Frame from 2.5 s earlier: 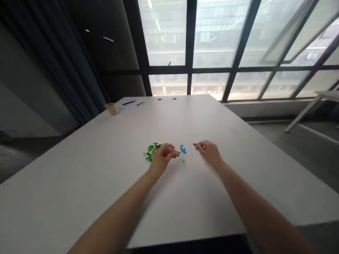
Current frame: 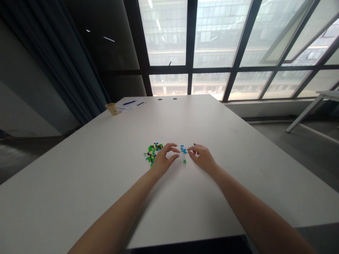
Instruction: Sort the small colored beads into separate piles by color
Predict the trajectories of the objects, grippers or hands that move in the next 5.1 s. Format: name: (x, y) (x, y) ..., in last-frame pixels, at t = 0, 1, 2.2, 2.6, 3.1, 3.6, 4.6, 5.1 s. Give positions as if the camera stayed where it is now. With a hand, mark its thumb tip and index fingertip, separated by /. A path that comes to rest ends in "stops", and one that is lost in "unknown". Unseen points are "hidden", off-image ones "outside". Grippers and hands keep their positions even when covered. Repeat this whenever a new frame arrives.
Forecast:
white bead: (188, 151) (195, 165) (188, 179) stops
blue bead: hidden hidden hidden (176, 151) (181, 154) (182, 158) (186, 154) (184, 152)
left hand: (179, 155)/(177, 147) (161, 156)/(161, 155) (162, 152)/(166, 150) (175, 152)/(175, 145) (179, 156)/(178, 146) (179, 157)/(180, 148) (169, 153)/(171, 153) (166, 154)/(169, 153)
right hand: (190, 152)/(187, 153) (197, 165)/(194, 164) (190, 158)/(189, 161) (189, 155)/(188, 158) (184, 158)/(182, 155) (187, 154)/(186, 156) (188, 154)/(186, 156) (189, 156)/(183, 155)

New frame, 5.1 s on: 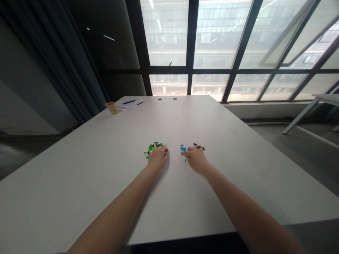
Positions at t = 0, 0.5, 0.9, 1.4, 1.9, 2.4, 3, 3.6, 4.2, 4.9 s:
blue bead: hidden hidden hidden hidden (169, 150) (179, 150) (189, 149) (186, 151) stops
dark brown bead: hidden hidden hidden hidden hidden hidden hidden hidden (165, 151) (177, 153)
left hand: (166, 153)/(168, 153) (163, 152)/(165, 151) (158, 153)/(160, 154) (162, 154)/(161, 154) (169, 149)/(168, 148) (177, 151)/(176, 149) (171, 153)/(173, 151) (164, 154)/(166, 155) (164, 153)/(167, 155) (178, 151)/(174, 148)
right hand: (188, 155)/(182, 155) (192, 159)/(185, 161) (193, 160)/(184, 163) (193, 156)/(185, 157) (194, 154)/(186, 152) (192, 153)/(184, 152) (189, 150)/(189, 151) (189, 154)/(187, 153) (201, 145)/(198, 143) (196, 147)/(192, 146)

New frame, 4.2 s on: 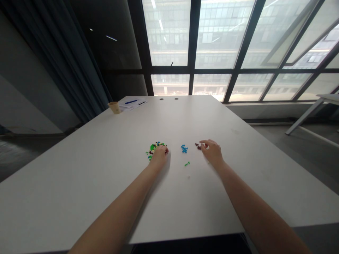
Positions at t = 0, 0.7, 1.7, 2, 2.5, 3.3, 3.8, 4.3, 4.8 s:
dark brown bead: (167, 151) (179, 152) (191, 147) (208, 145) (206, 148) hidden hidden hidden hidden
dark brown bead: hidden hidden (168, 153) (169, 155) (169, 156) (178, 152) (182, 152) (183, 152) (204, 140)
left hand: (166, 153)/(169, 154) (180, 151)/(175, 148) (170, 154)/(170, 153) (167, 154)/(168, 156) (169, 155)/(170, 158) (179, 153)/(180, 153) (181, 153)/(181, 151) (182, 154)/(179, 150) (165, 155)/(162, 149)
right hand: (203, 145)/(199, 143) (198, 147)/(194, 146) (191, 148)/(190, 146) (210, 146)/(209, 145) (210, 148)/(207, 148) (204, 146)/(201, 145) (185, 155)/(183, 151) (186, 153)/(185, 154) (206, 141)/(205, 142)

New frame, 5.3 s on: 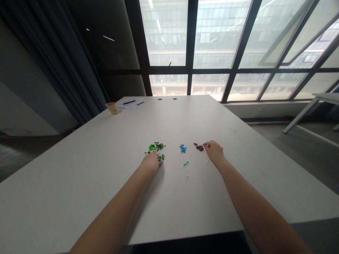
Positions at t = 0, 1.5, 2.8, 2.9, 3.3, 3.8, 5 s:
green bead: hidden (169, 148) (181, 153) (182, 153) (185, 152) (190, 162) (187, 165)
left hand: (160, 163)/(156, 156) (166, 149)/(169, 149) (179, 154)/(180, 154) (179, 154)/(180, 155) (173, 149)/(175, 149) (160, 163)/(155, 158) (171, 151)/(172, 150)
right hand: (205, 145)/(203, 146) (204, 144)/(201, 145) (185, 154)/(182, 154) (184, 155)/(182, 154) (187, 152)/(185, 153) (193, 161)/(191, 162) (193, 149)/(193, 151)

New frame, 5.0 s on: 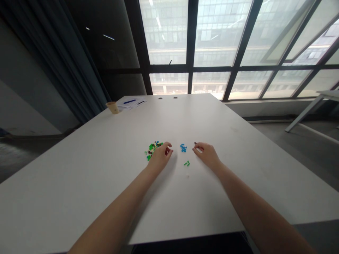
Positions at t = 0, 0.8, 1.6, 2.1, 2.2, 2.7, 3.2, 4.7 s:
white bead: (172, 148) (181, 151) (184, 157) (190, 176) stops
dark brown bead: hidden hidden hidden hidden hidden hidden (166, 150) (180, 151)
left hand: (172, 150)/(173, 149) (181, 152)/(183, 150) (183, 160)/(184, 153) (180, 156)/(181, 152) (177, 151)/(178, 149) (165, 152)/(166, 153) (167, 151)/(170, 150) (180, 152)/(181, 151)
right hand: (194, 149)/(194, 150) (189, 151)/(189, 153) (186, 161)/(184, 162) (194, 180)/(190, 175) (194, 179)/(191, 175) (196, 147)/(203, 154) (205, 140)/(211, 148) (187, 153)/(186, 152)

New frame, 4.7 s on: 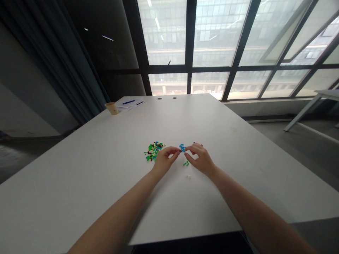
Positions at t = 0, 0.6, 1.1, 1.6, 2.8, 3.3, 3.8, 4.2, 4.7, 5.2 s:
dark brown bead: (180, 151) (182, 153) (206, 145) hidden hidden hidden hidden hidden hidden hidden
green bead: hidden hidden hidden hidden (173, 152) (179, 152) (180, 152) (181, 154) (188, 158) (190, 163)
left hand: (179, 153)/(180, 151) (181, 154)/(182, 154) (164, 153)/(164, 151) (161, 153)/(163, 154) (173, 152)/(172, 150) (179, 153)/(179, 151) (180, 154)/(179, 151) (181, 155)/(180, 152) (176, 154)/(177, 152) (163, 152)/(168, 152)
right hand: (186, 154)/(185, 153) (185, 155)/(183, 155) (207, 145)/(207, 146) (207, 144)/(206, 145) (203, 144)/(201, 146) (196, 148)/(193, 149) (193, 150)/(190, 151) (183, 157)/(181, 155) (189, 159)/(188, 159) (193, 155)/(192, 158)

